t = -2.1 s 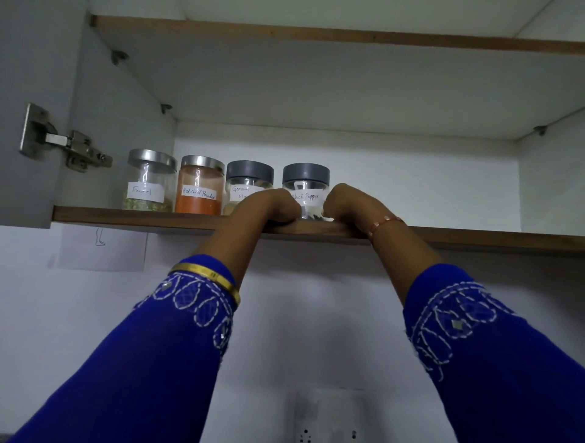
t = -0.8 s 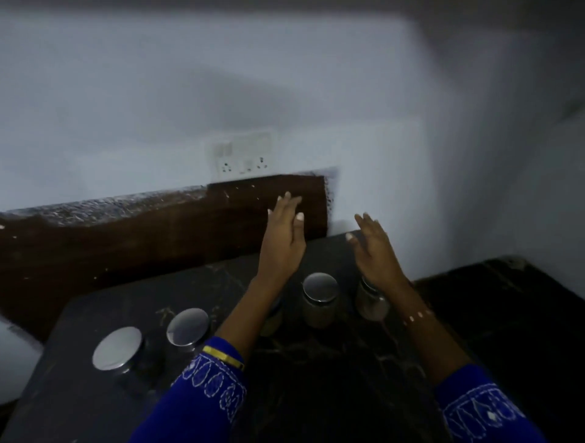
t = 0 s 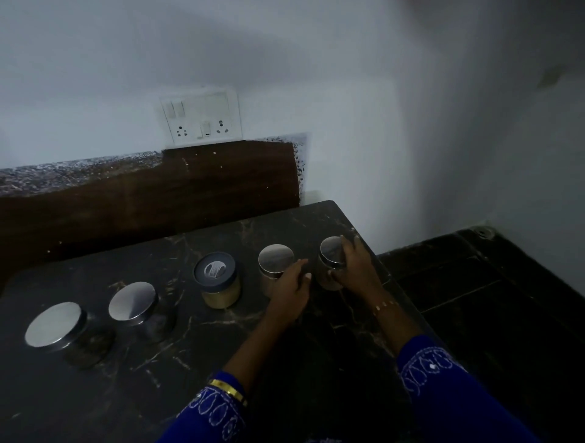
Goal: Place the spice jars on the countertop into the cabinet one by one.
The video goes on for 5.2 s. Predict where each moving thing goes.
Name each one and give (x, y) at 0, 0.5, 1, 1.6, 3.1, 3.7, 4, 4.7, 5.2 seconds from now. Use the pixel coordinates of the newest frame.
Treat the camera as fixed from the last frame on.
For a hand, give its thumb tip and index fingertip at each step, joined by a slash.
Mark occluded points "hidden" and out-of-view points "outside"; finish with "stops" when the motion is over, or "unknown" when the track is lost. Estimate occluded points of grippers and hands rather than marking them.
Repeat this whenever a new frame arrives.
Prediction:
cinnamon jar with steel lid: (332, 262) (332, 270) (339, 257) (321, 260) outside outside outside outside hidden
left hand: (307, 273)/(307, 257) (308, 288)/(306, 275) (310, 264)/(335, 266) (302, 275)/(302, 266) outside outside outside outside (208, 86)/(204, 54)
right hand: (325, 271)/(341, 236) (326, 271)/(339, 241) (353, 239)/(344, 230) (335, 248)/(322, 245) outside outside outside outside (226, 128)/(245, 91)

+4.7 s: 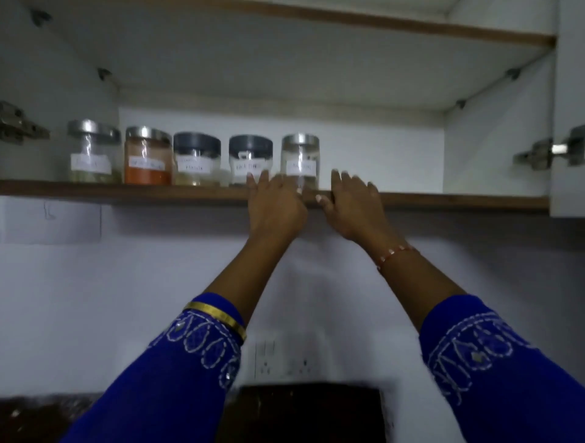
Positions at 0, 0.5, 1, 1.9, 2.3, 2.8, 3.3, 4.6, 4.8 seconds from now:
cinnamon jar with steel lid: outside outside outside outside outside outside outside (369, 151) (357, 158)
left hand: (297, 189)/(290, 182) (336, 401)/(331, 360) outside outside outside outside outside (355, 159)/(347, 146) (351, 171)/(334, 155)
right hand: (322, 194)/(335, 176) (344, 441)/(361, 386) outside outside outside outside outside (376, 149)/(385, 138) (366, 168)/(375, 162)

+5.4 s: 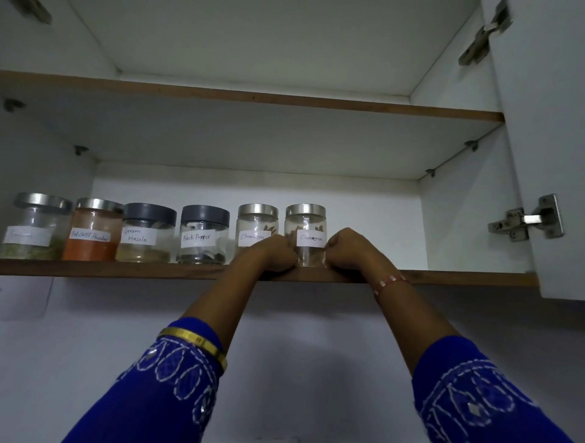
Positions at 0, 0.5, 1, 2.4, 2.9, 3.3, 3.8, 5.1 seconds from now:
left hand: (295, 256)/(291, 256) (290, 238)/(286, 261) (275, 365)/(275, 328) unknown
right hand: (327, 259)/(326, 254) (329, 245)/(335, 263) (320, 387)/(327, 336) unknown

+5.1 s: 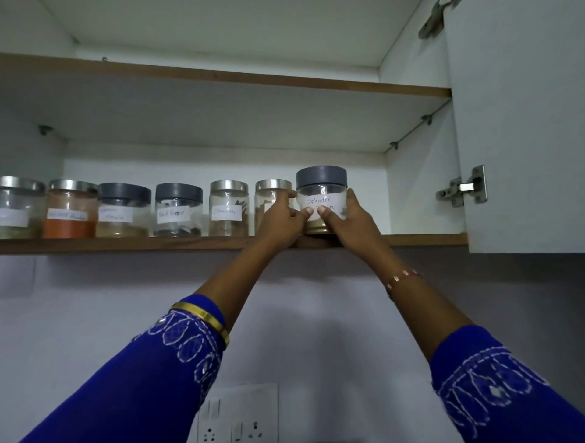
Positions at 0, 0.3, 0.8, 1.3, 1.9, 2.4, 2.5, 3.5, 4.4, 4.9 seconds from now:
black pepper jar with steel lid: outside outside outside outside outside outside outside outside outside (286, 424)
left hand: (311, 206)/(297, 193) (306, 227)/(301, 204) (299, 222)/(298, 216) (293, 257)/(294, 230) outside outside outside outside outside outside/(246, 393)
right hand: (319, 204)/(338, 189) (330, 221)/(342, 211) (337, 224)/(343, 218) (337, 258)/(343, 236) outside outside outside outside outside (295, 428)/(315, 378)

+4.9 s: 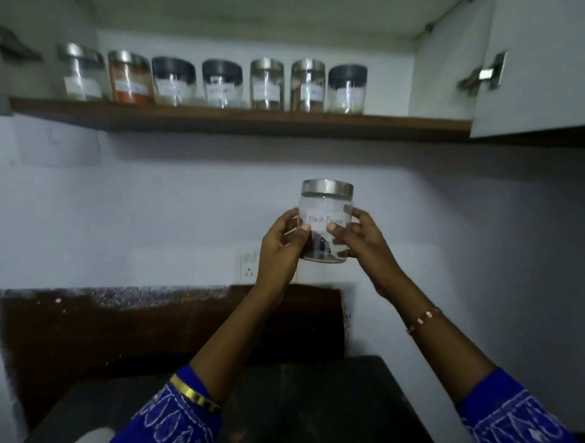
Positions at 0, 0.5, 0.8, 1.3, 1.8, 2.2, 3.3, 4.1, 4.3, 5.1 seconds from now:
black pepper jar with steel lid: (325, 220) (384, 92) (400, 88) (393, 90) (387, 93) stops
cloves jar with steel lid: (96, 437) hidden hidden hidden hidden hidden hidden outside outside outside
left hand: (304, 225)/(299, 207) (369, 94)/(360, 80) (395, 90)/(386, 66) (388, 114)/(383, 98) (384, 113)/(380, 110) (393, 121)/(382, 124) (235, 256)/(241, 240) outside/(77, 424) outside/(75, 437) outside
right hand: (331, 221)/(341, 205) (393, 87)/(405, 72) (406, 81)/(416, 62) (401, 95)/(416, 90) (401, 108)/(403, 109) (408, 119)/(405, 119) (259, 280)/(261, 258) outside outside outside/(148, 440)

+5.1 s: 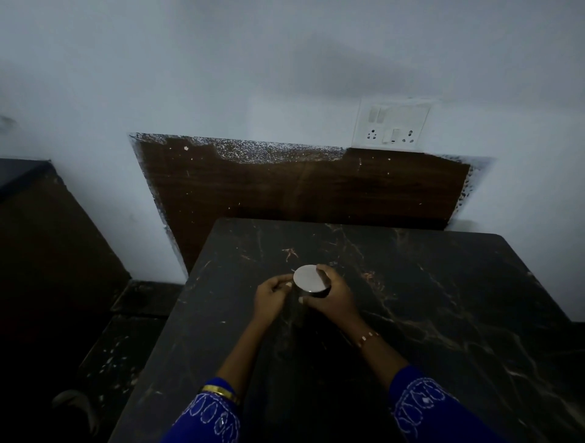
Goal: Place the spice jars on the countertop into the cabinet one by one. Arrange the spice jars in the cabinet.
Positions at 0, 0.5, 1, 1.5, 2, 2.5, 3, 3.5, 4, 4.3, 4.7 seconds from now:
cloves jar with steel lid: (309, 291) (364, 250) (427, 250) (465, 211) outside outside outside outside outside stops
left hand: (287, 286)/(293, 279) (352, 250)/(367, 249) (447, 262)/(428, 245) (512, 224)/(490, 204) outside outside outside outside outside outside outside
right hand: (300, 298)/(317, 265) (390, 238)/(389, 236) (479, 234)/(441, 233) (514, 212)/(527, 188) outside outside outside outside outside outside outside

